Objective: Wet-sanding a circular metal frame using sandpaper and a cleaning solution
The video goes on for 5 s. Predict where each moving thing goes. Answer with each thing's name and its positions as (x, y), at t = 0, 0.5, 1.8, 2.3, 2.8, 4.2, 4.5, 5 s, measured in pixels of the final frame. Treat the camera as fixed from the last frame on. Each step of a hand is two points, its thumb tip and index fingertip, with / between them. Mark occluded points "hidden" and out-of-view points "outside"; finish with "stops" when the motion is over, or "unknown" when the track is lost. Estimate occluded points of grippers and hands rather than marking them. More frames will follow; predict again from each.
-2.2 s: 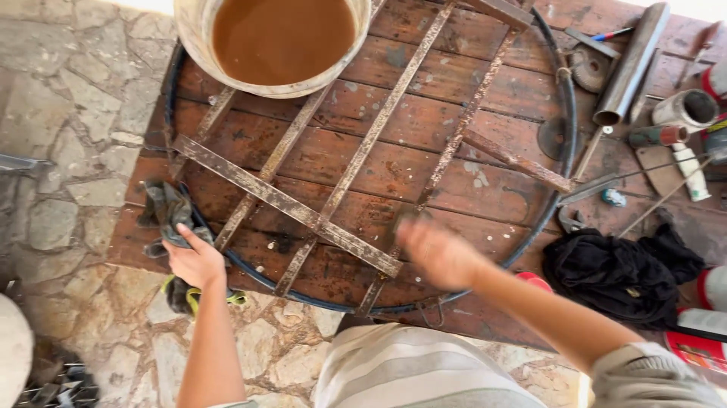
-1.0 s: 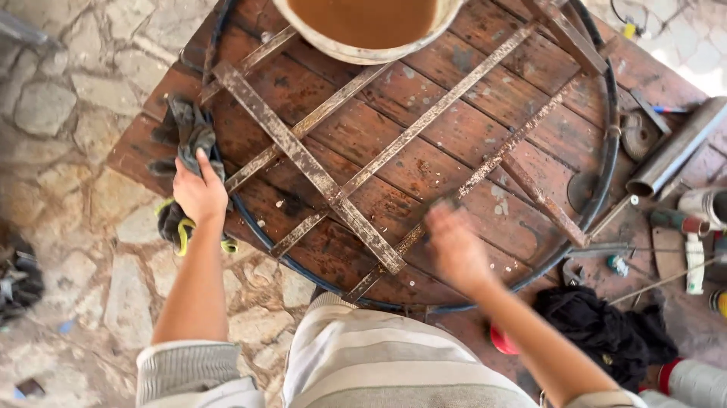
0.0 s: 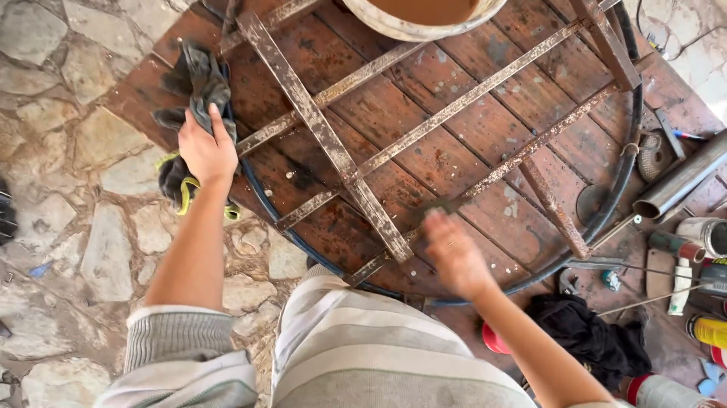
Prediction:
dark sandpaper sheet: (436, 213) (448, 212) (459, 191) (484, 189) (429, 219) (498, 169) (493, 183) (449, 210)
right hand: (428, 253)/(419, 233) (441, 245)/(430, 227) (453, 224)/(447, 201) (465, 218)/(466, 194) (438, 253)/(427, 229) (479, 209)/(473, 192) (479, 217)/(477, 198) (447, 247)/(443, 221)

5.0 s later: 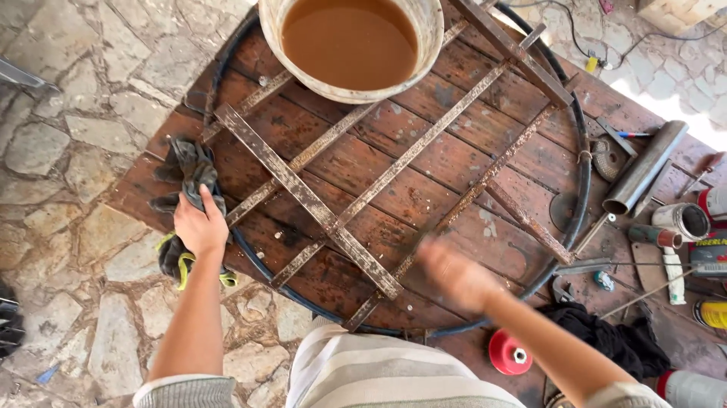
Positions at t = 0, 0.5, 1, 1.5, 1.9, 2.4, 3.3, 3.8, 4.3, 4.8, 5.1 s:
dark sandpaper sheet: (428, 244) (414, 259) (413, 255) (450, 224) (418, 257) (468, 198) (468, 207) (439, 237) (416, 253) (460, 215) (436, 227)
left hand: (201, 186)/(196, 199) (200, 186)/(195, 197) (201, 188)/(195, 197) (201, 185)/(195, 197) (201, 186)/(195, 199) (200, 186)/(195, 199) (200, 187)/(195, 201) (207, 186)/(197, 187) (217, 188)/(192, 174) stops
right hand: (433, 278)/(424, 255) (425, 288)/(410, 270) (417, 289)/(408, 268) (444, 259)/(433, 243) (433, 280)/(418, 261) (458, 242)/(449, 224) (456, 255)/(448, 232) (447, 263)/(436, 242) (420, 285)/(413, 267) (446, 255)/(438, 237) (432, 268)/(422, 249)

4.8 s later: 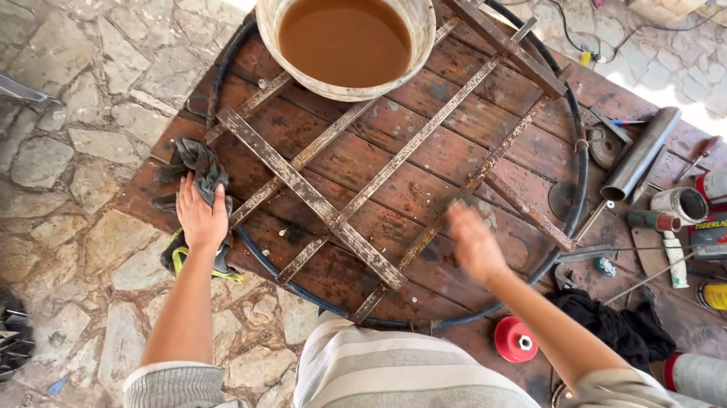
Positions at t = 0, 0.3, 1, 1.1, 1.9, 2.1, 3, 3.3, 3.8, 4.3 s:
dark sandpaper sheet: (459, 205) (435, 218) (413, 242) (428, 222) (461, 214) (465, 218) (376, 22) (365, 74) (365, 9) (460, 118)
right hand: (447, 245)/(438, 227) (434, 258)/(422, 240) (416, 288)/(405, 252) (416, 284)/(415, 228) (487, 227)/(479, 211) (502, 227)/(487, 221) (393, 40)/(393, 41) (364, 68)/(366, 63) (382, 8)/(379, 3) (497, 117)/(494, 122)

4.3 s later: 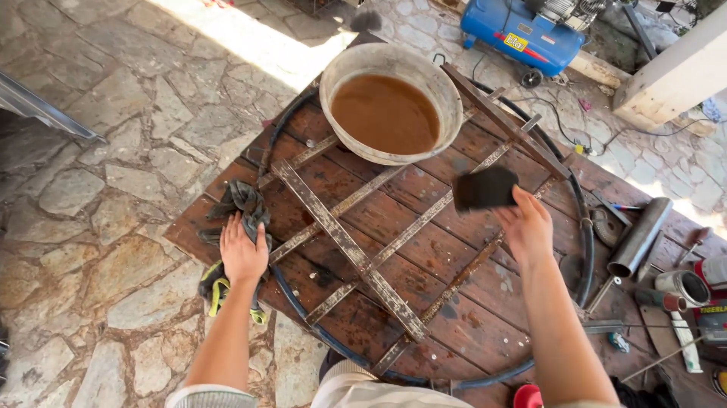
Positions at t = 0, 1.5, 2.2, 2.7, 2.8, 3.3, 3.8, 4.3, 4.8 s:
dark sandpaper sheet: (484, 188) (441, 292) (459, 272) (441, 281) (445, 282) (472, 261) (468, 265) (459, 274) (451, 284)
right hand: (516, 190)/(513, 194) (443, 298)/(451, 273) (450, 287)/(464, 260) (438, 295)/(452, 266) (446, 292)/(459, 263) (454, 276)/(470, 255) (460, 277)/(478, 250) (461, 285)/(471, 256) (453, 298)/(462, 265)

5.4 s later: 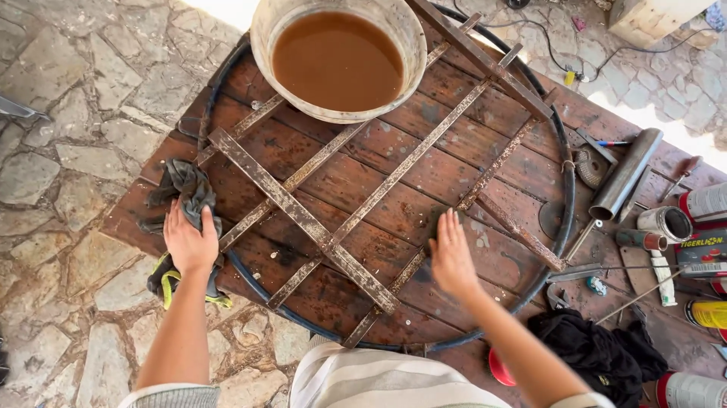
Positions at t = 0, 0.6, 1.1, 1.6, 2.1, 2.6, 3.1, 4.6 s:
dark sandpaper sheet: (438, 228) (456, 213) (421, 243) (457, 211) (407, 264) (450, 215) (405, 274) (419, 244)
right hand: (423, 243)/(437, 216) (418, 235)/(457, 204) (407, 279)/(424, 231) (424, 247)/(452, 205) (408, 298)/(414, 243) (426, 260)/(443, 212) (406, 337)/(406, 266) (402, 292)/(415, 237)

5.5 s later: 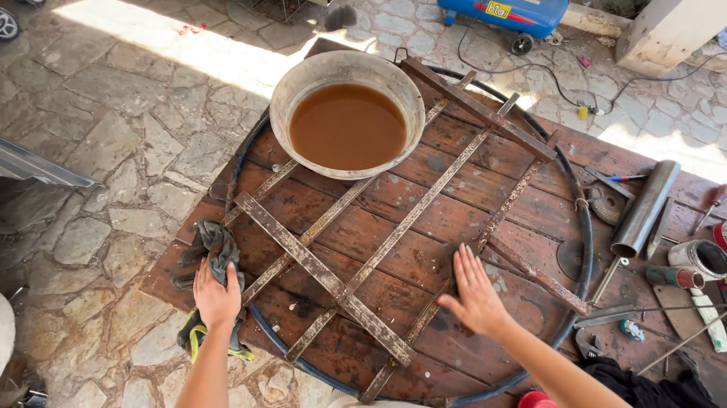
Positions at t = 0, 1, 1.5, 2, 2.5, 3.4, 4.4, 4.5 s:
dark sandpaper sheet: (457, 263) (462, 262) (423, 286) (439, 277) (465, 242) (454, 268) (444, 265) (475, 234)
right hand: (433, 312)/(447, 261) (437, 308)/(453, 260) (419, 337)/(422, 282) (435, 316)/(442, 265) (443, 287)/(457, 240) (445, 318)/(451, 266) (442, 304)/(449, 260) (447, 284)/(464, 239)

